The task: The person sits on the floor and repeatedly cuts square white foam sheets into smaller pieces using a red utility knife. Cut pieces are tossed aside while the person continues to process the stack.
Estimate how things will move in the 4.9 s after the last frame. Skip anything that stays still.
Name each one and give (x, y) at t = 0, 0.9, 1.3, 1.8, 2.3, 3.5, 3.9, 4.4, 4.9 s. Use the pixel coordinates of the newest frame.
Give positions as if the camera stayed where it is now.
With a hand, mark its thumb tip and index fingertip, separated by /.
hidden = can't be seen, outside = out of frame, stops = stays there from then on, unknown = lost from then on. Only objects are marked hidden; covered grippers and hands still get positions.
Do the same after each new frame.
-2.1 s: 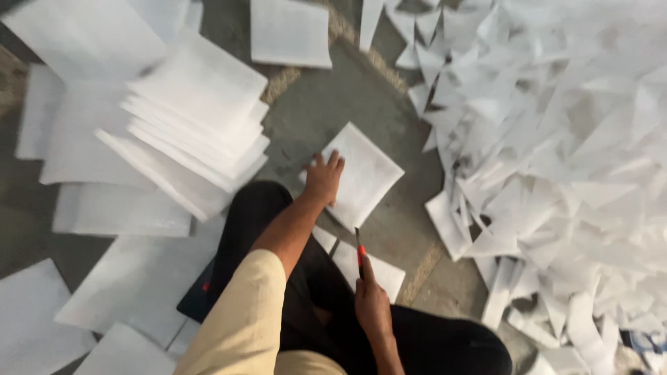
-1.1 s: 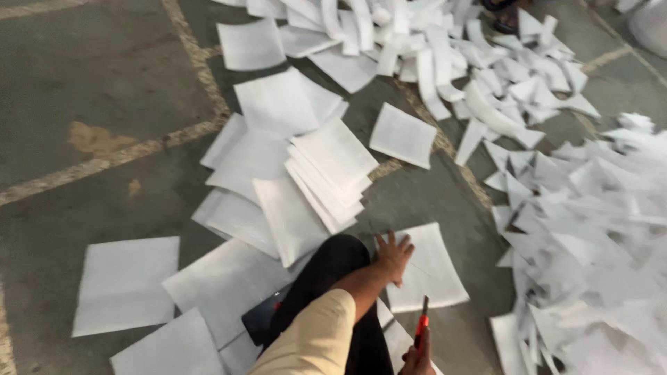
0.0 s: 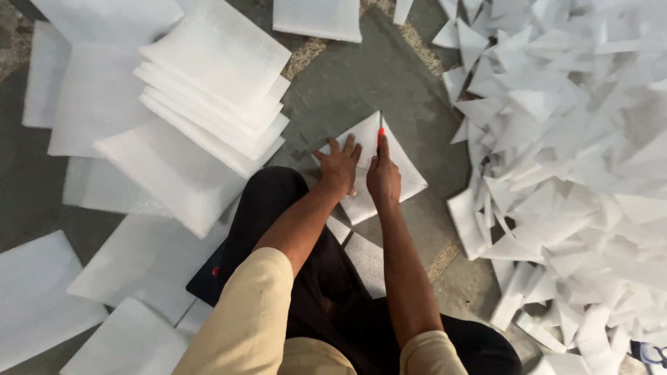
red utility knife: (380, 138) (363, 247) (373, 171) (375, 144) (359, 247) (374, 155) (374, 234) (417, 198) (389, 200)
white foam square sheet: (370, 169) (371, 159) (371, 159) (372, 159) (366, 148) (369, 157) (370, 157) (373, 183) (367, 187)
left hand: (350, 196)/(358, 144) (354, 191)/(357, 141) (355, 189)/(357, 144) (355, 185)/(357, 143) (352, 169)/(348, 143) (350, 174)/(359, 143) (349, 174)/(362, 148) (356, 161)/(334, 129) (385, 193)/(373, 159)
right hand: (375, 157)/(385, 134) (361, 268)/(369, 243) (367, 193)/(380, 170) (370, 164)/(378, 142) (356, 270)/(366, 243) (371, 170)/(376, 151) (367, 254)/(382, 239) (400, 206)/(398, 210) (383, 200)/(379, 188)

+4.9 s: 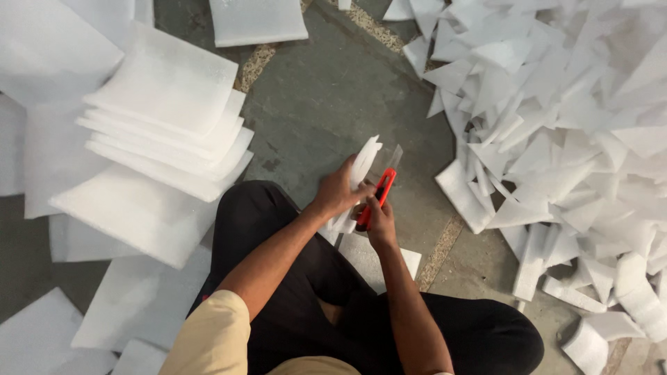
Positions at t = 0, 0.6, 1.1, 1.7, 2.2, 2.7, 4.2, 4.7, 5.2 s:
red utility knife: (379, 194) (380, 199) (380, 239) (450, 216) (462, 220) (476, 226) (430, 202) (425, 200) (455, 221)
white foam square sheet: (353, 185) (347, 197) (358, 240) (342, 195) (393, 282) hidden hidden hidden hidden
white foam square sheet: (164, 84) (164, 84) (164, 84) (164, 84) (164, 84) (164, 84) (164, 84) (131, 52) (394, 147)
left hand: (370, 188)/(353, 156) (339, 179)/(334, 158) (361, 248)/(365, 215) (343, 197)/(335, 177) (391, 303)/(405, 236) (665, 213)/outside (115, 96)/(59, 58) (104, 70)/(94, 55) (348, 83)/(344, 54)
right hand: (372, 195)/(368, 184) (355, 216)/(356, 204) (361, 249)/(386, 219) (422, 225)/(428, 228) (452, 223)/(443, 212) (480, 221)/(458, 211) (425, 195)/(413, 193) (418, 195)/(407, 194) (430, 218)/(440, 205)

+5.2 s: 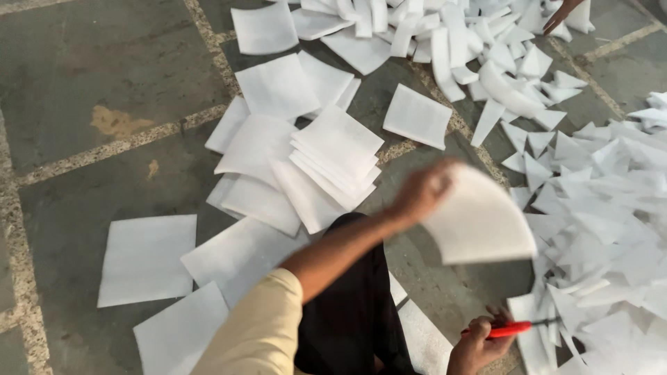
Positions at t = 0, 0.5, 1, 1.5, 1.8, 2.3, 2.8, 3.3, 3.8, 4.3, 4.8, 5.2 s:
red utility knife: (507, 330) (515, 359) (497, 302) (497, 326) (452, 297) (435, 241) (437, 230) (437, 229) (423, 282) (426, 313) (435, 231) (435, 229)
white foam square sheet: (477, 217) (479, 308) (451, 326) (432, 254) (428, 258) (425, 267) (426, 266) (426, 271) (427, 266) stops
left hand: (453, 179)/(457, 163) (501, 261)/(502, 272) (476, 274)/(475, 285) (409, 227)/(384, 207) (400, 270)/(412, 233) (407, 262)/(420, 239) (409, 260)/(421, 237) (411, 259)/(422, 239) (411, 261)/(422, 238) (407, 265)/(409, 253) (402, 270)/(416, 232) (404, 263)/(418, 234)
right hand: (483, 318)/(495, 311) (521, 344)/(514, 324) (475, 312)/(469, 307) (479, 324)/(491, 320) (440, 311)/(457, 299) (427, 261)/(441, 240) (429, 249)/(441, 233) (431, 243)/(441, 227) (422, 302)/(428, 285) (420, 337)/(434, 315) (429, 247)/(440, 230) (432, 242)/(439, 227)

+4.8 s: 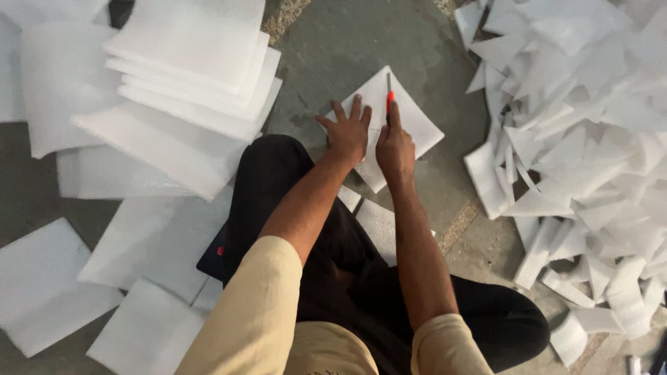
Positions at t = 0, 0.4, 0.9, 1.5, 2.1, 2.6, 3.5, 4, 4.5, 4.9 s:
red utility knife: (390, 102) (390, 97) (377, 229) (383, 116) (373, 223) (378, 188) (378, 173) (425, 170) (443, 168) (419, 156)
white foam square sheet: (381, 129) (383, 129) (383, 131) (380, 132) (380, 131) (377, 130) (379, 130) (392, 150) (394, 157) (397, 155)
left hand: (359, 159)/(367, 106) (359, 148)/(368, 107) (364, 162)/(364, 114) (359, 154)/(364, 112) (358, 154)/(363, 116) (356, 150)/(364, 119) (357, 144)/(369, 110) (363, 151)/(372, 124) (378, 148)/(361, 109) (411, 158)/(403, 125)
right hand: (385, 127)/(396, 100) (388, 116)/(394, 92) (379, 251)/(384, 222) (379, 137)/(389, 111) (374, 246)/(380, 218) (375, 213)/(387, 186) (375, 197)/(382, 168) (417, 187)/(422, 182) (424, 171)/(418, 173) (409, 162)/(407, 148)

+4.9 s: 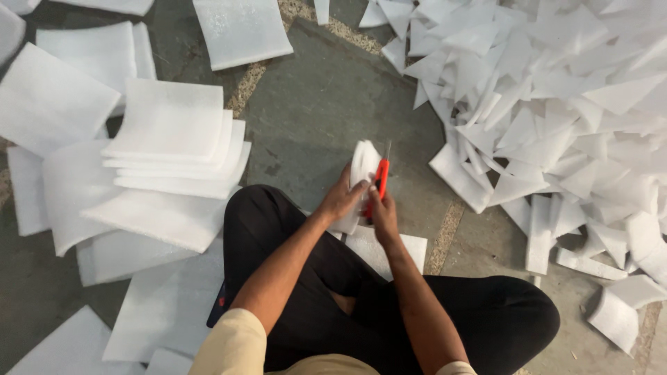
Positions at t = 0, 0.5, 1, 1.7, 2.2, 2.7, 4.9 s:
red utility knife: (380, 181) (380, 193) (365, 216) (371, 205) (397, 209) (481, 229) hidden
white foam square sheet: (359, 185) (354, 195) (345, 220) (349, 200) (380, 253) hidden hidden
white foam square sheet: (167, 121) (167, 121) (167, 121) (167, 121) (167, 121) (167, 121) (368, 217)
left hand: (366, 184)/(354, 160) (344, 187)/(340, 166) (348, 207)/(351, 190) (342, 207)/(329, 187) (379, 261)/(374, 208) (478, 152)/(520, 118) (388, 166)/(393, 173)
right hand: (372, 189)/(370, 178) (360, 204)/(362, 195) (350, 225)/(364, 209) (363, 215)/(380, 201) (390, 220)/(399, 212) (482, 222)/(469, 210) unknown

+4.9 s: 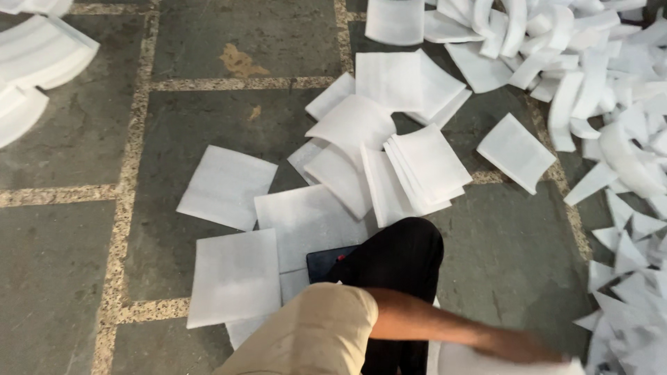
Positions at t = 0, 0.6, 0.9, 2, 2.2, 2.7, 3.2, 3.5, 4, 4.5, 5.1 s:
red utility knife: hidden outside outside (509, 256) (502, 273) (466, 345) (490, 305) (515, 268) (482, 308) (484, 320) (509, 279)
white foam square sheet: (505, 364) (468, 317) (463, 304) (475, 297) (477, 297) (482, 299) (473, 305) (476, 307) (475, 307) (485, 303) (482, 306)
left hand: (565, 353)/(550, 362) (457, 272)/(440, 259) (465, 308)/(492, 286) (454, 292)/(488, 260) (456, 293)/(489, 262) (454, 299)/(485, 270) (461, 293)/(489, 268) (461, 293)/(489, 268) (462, 293)/(490, 268) (471, 298)/(486, 269) (467, 297)/(489, 271)

